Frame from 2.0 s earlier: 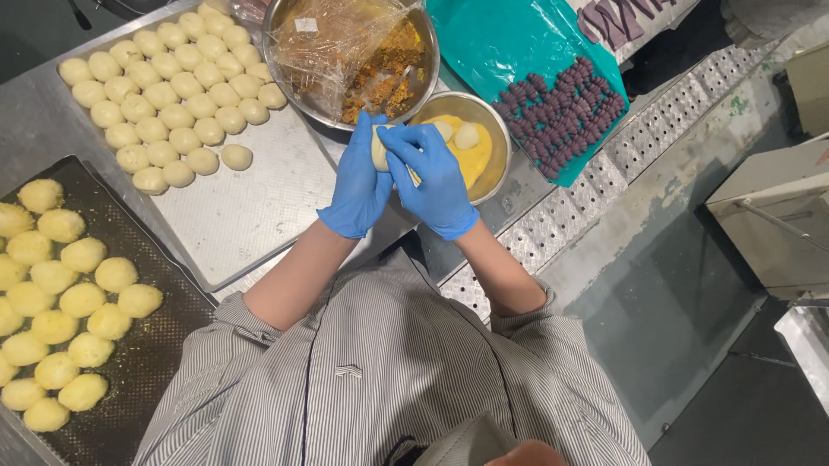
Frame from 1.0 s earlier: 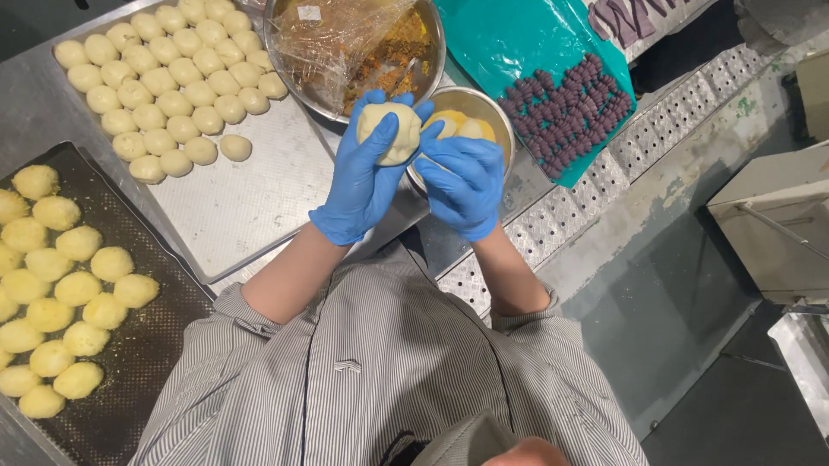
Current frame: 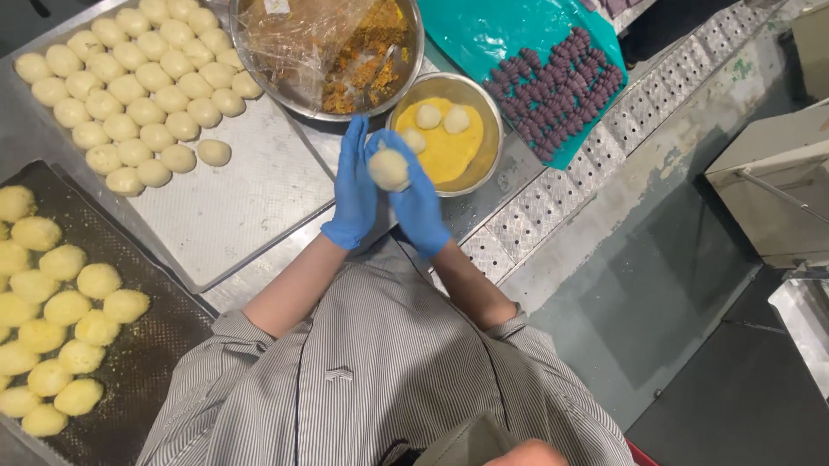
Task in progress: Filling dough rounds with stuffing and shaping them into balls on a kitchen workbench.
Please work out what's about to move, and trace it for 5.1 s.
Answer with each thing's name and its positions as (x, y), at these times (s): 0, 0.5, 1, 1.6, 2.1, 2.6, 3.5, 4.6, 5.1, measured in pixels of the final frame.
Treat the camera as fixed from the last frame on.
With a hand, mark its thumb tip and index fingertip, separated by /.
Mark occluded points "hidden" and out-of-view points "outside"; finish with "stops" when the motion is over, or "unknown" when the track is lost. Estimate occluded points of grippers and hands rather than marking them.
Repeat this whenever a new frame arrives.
filled dough ball: (389, 168) (462, 150) (449, 148) stops
pale dough piece: (177, 158) (177, 158) (178, 159) (179, 161) (366, 189) (364, 191) (372, 203) (368, 197) (372, 207)
left hand: (349, 140)/(359, 113) (320, 187)/(326, 182) (200, 163)/(197, 149) (188, 163)/(181, 162) (370, 191)/(356, 186) (357, 221)/(370, 194) (366, 215)/(368, 180) (354, 236)/(357, 206) (370, 214)/(363, 182)
right hand: (404, 165)/(391, 137) (460, 159)/(477, 137) (394, 216)/(387, 209) (396, 220)/(389, 213) (371, 191)/(378, 175) (364, 223)/(367, 193) (379, 212)/(368, 182) (380, 234)/(366, 210) (370, 210)/(367, 192)

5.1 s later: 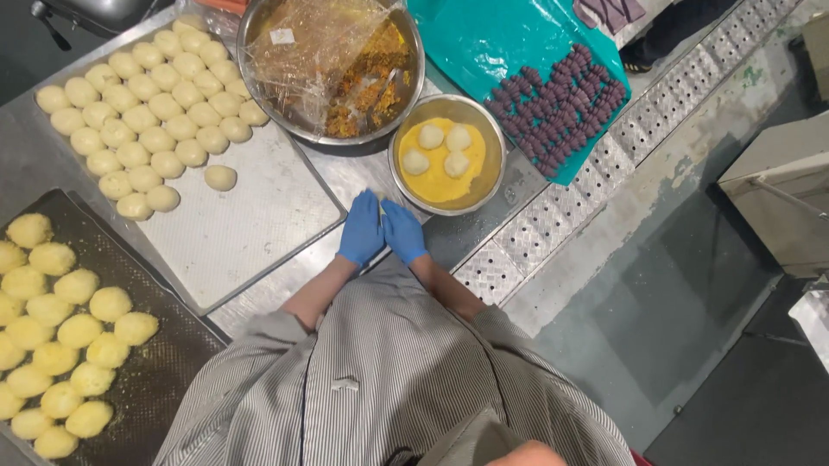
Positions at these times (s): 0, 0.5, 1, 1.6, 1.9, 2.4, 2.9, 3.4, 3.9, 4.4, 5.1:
pale dough piece: (381, 215) (379, 208) (376, 202) (378, 201) (375, 200) (378, 200) (382, 200) (388, 206) (384, 209) (380, 199) (371, 166)
left hand: (379, 221)/(372, 190) (383, 209)/(379, 177) (373, 235)/(368, 198) (377, 238)/(369, 207) (375, 235)/(366, 209) (380, 218)/(377, 188) (380, 238)/(376, 204) (385, 204)/(381, 181) (381, 194)/(378, 189) (346, 180)/(336, 171) (360, 182)/(368, 153)
right hand: (380, 217)/(376, 199) (379, 212)/(378, 179) (382, 230)/(384, 199) (379, 241)/(377, 212) (382, 226)/(384, 200) (382, 215)/(376, 184) (384, 233)/(386, 201) (383, 233)/(386, 203) (393, 217)/(396, 197) (384, 197)/(387, 187) (397, 144)/(396, 139)

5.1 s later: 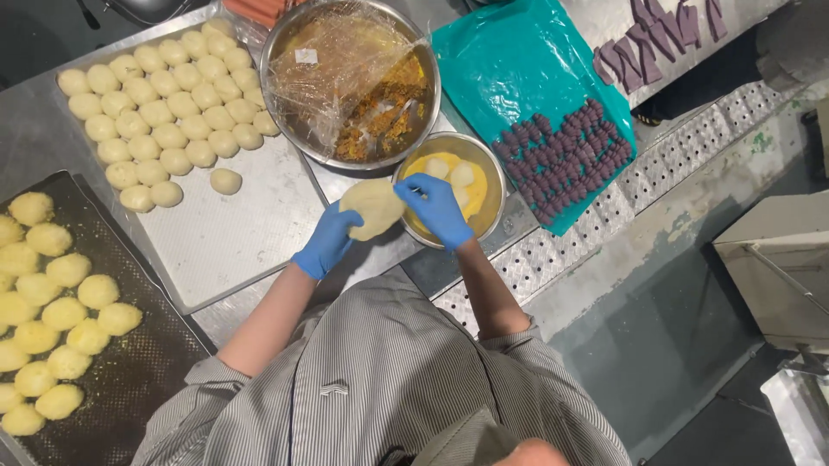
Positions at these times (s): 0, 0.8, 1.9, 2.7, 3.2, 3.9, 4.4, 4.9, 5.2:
pale dough piece: (372, 207) (290, 226) (296, 219) (285, 215) (300, 184) (321, 147) (319, 159) (340, 162) (348, 176)
metal spoon: (402, 113) (378, 133) (373, 147) (368, 154) (372, 135) (372, 111) stops
left hand: (359, 221)/(371, 194) (275, 240)/(284, 214) (274, 229)/(291, 206) (255, 216)/(276, 198) (274, 181)/(297, 166) (302, 144)/(312, 117) (319, 158)/(312, 124) (343, 165)/(330, 123) (347, 175)/(340, 133)
right hand: (400, 190)/(399, 184) (398, 119)/(398, 119) (389, 152)/(392, 153) (382, 155)/(378, 152) (391, 137)/(385, 135) (397, 131)/(395, 121) (354, 159)/(356, 142) (362, 166)/(364, 145) (370, 177)/(365, 163)

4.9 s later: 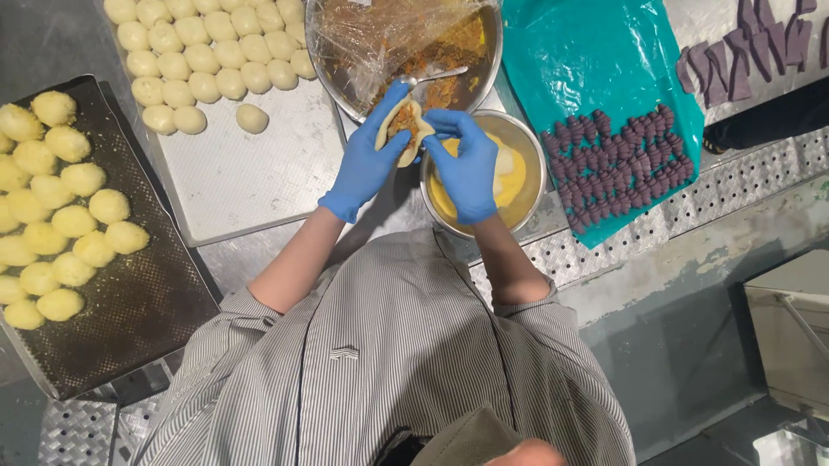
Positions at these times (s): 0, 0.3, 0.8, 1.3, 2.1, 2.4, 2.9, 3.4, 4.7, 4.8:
pale dough piece: (404, 131) (409, 147) (407, 165) (403, 177) (407, 167) (405, 174) (411, 172) (416, 171) stops
left hand: (407, 136)/(402, 86) (409, 147)/(411, 100) (399, 169)/(397, 113) (397, 173)/(411, 146) (395, 160)/(393, 149) (399, 168)/(404, 160) (399, 165)/(399, 155) (414, 180)/(418, 156) (418, 151)/(441, 139) (411, 137)/(432, 144)
right hand: (426, 140)/(432, 116) (431, 153)/(427, 136) (421, 169)/(419, 147) (421, 176)/(419, 149) (421, 176)/(416, 161) (413, 181)/(404, 168) (422, 177)/(417, 168) (426, 173)/(428, 154) (430, 168)/(430, 150) (423, 176)/(420, 159)

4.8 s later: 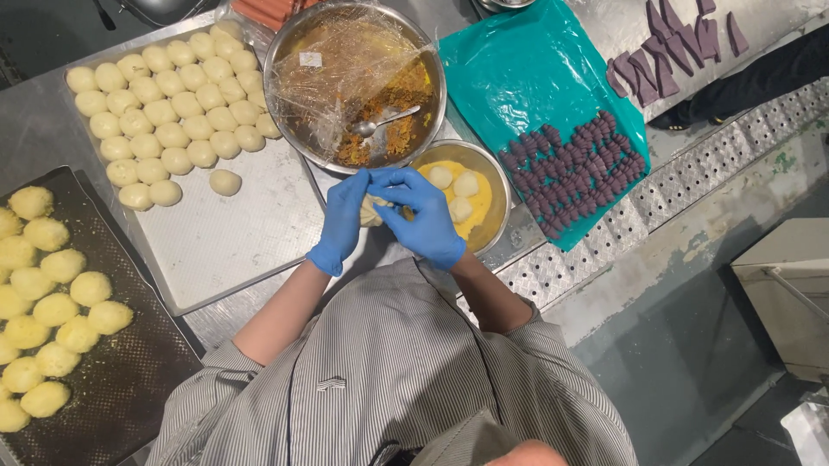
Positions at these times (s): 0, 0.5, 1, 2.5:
pale dough piece: (373, 208) (359, 214) (361, 198) (369, 162)
left hand: (363, 175)/(386, 179) (359, 170)/(378, 183) (349, 167)/(371, 179) (338, 154)/(359, 137)
right hand: (377, 207)/(370, 191) (366, 233)/(347, 200) (363, 214)/(353, 195) (370, 196)/(367, 169)

